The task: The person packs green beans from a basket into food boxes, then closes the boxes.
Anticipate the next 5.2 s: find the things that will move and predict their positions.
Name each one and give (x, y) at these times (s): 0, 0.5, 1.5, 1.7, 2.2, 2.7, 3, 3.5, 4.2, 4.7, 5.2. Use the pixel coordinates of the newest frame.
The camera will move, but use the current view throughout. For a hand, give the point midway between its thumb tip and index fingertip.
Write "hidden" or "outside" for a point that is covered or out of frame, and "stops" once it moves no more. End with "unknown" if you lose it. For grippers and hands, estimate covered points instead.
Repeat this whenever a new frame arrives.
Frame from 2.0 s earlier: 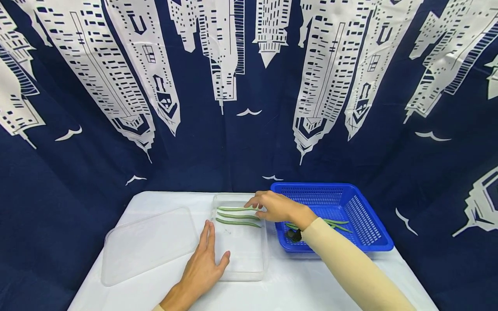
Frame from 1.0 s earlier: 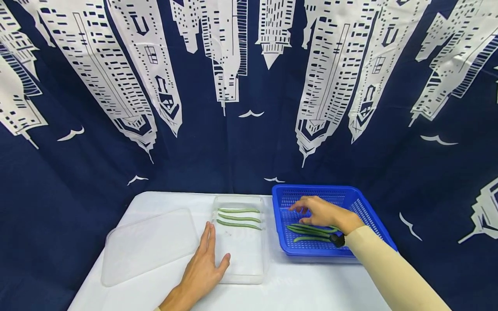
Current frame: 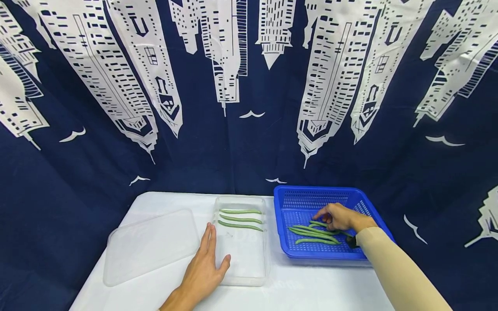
green bean: (326, 225) (330, 226) (327, 219) (322, 217) (310, 218) (294, 217) (282, 217) (262, 216) (245, 217) (238, 221) (237, 228)
right hand: (327, 225) (328, 224) (322, 215) (317, 213) (305, 213) (291, 213) (280, 213) (260, 213) (241, 213) (234, 219) (232, 225)

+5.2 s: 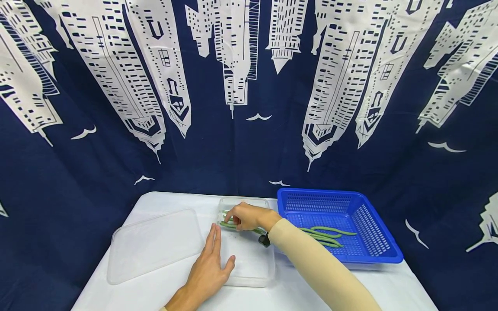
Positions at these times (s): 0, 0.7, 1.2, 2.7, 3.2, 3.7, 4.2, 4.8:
right hand: (236, 226) (238, 231) (239, 228) (266, 216) (284, 213) (304, 215) (320, 221) (326, 228)

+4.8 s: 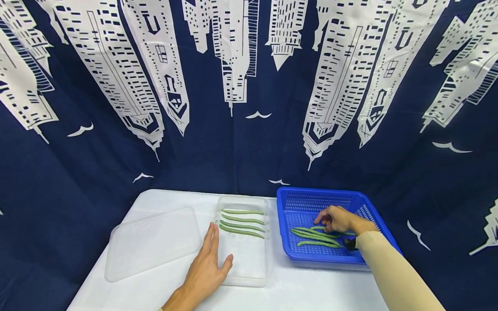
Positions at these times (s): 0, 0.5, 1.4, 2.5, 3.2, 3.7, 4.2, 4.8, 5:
green bean: (331, 229) (331, 229) (326, 219) (303, 216) (280, 220) (261, 223) (244, 227) (240, 232) (240, 234)
right hand: (327, 228) (328, 227) (321, 214) (298, 211) (276, 216) (257, 222) (241, 226) (233, 230) (234, 233)

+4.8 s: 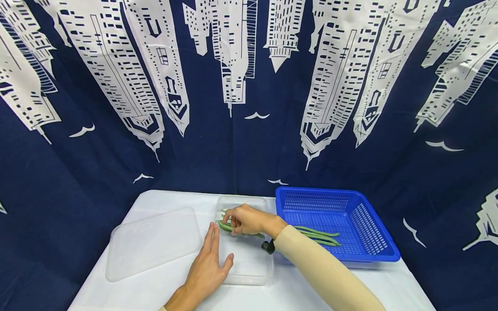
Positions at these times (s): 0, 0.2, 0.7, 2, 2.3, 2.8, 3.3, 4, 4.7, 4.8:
right hand: (233, 229) (233, 232) (233, 235) (235, 237) (235, 237) (238, 232) (245, 221) (273, 213) (300, 218) (303, 220)

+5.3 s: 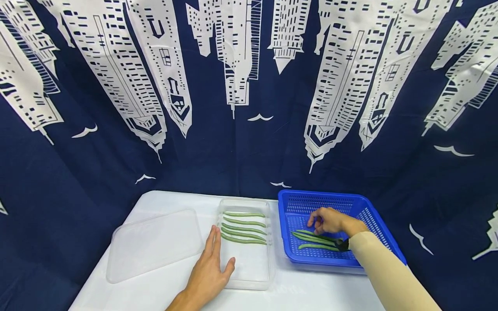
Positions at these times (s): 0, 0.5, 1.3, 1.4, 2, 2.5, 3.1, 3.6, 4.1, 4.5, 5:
green bean: (318, 235) (318, 235) (319, 232) (318, 230) (311, 222) (303, 219) (287, 216) (276, 222) (263, 227) (255, 229) (246, 237)
right hand: (318, 232) (322, 235) (320, 231) (319, 229) (312, 221) (300, 215) (285, 215) (273, 220) (260, 227) (251, 229) (241, 235)

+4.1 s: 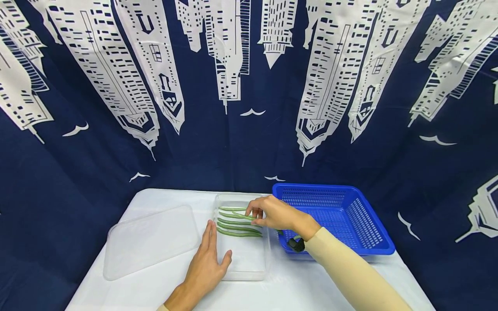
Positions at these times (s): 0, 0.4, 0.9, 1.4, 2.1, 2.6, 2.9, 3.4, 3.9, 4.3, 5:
green bean: (258, 220) (249, 222) (241, 230) (239, 239) stops
right hand: (255, 220) (245, 222) (236, 229) (233, 237) (235, 240) (235, 240) (235, 240) (235, 239) (240, 227) (249, 219) (277, 212)

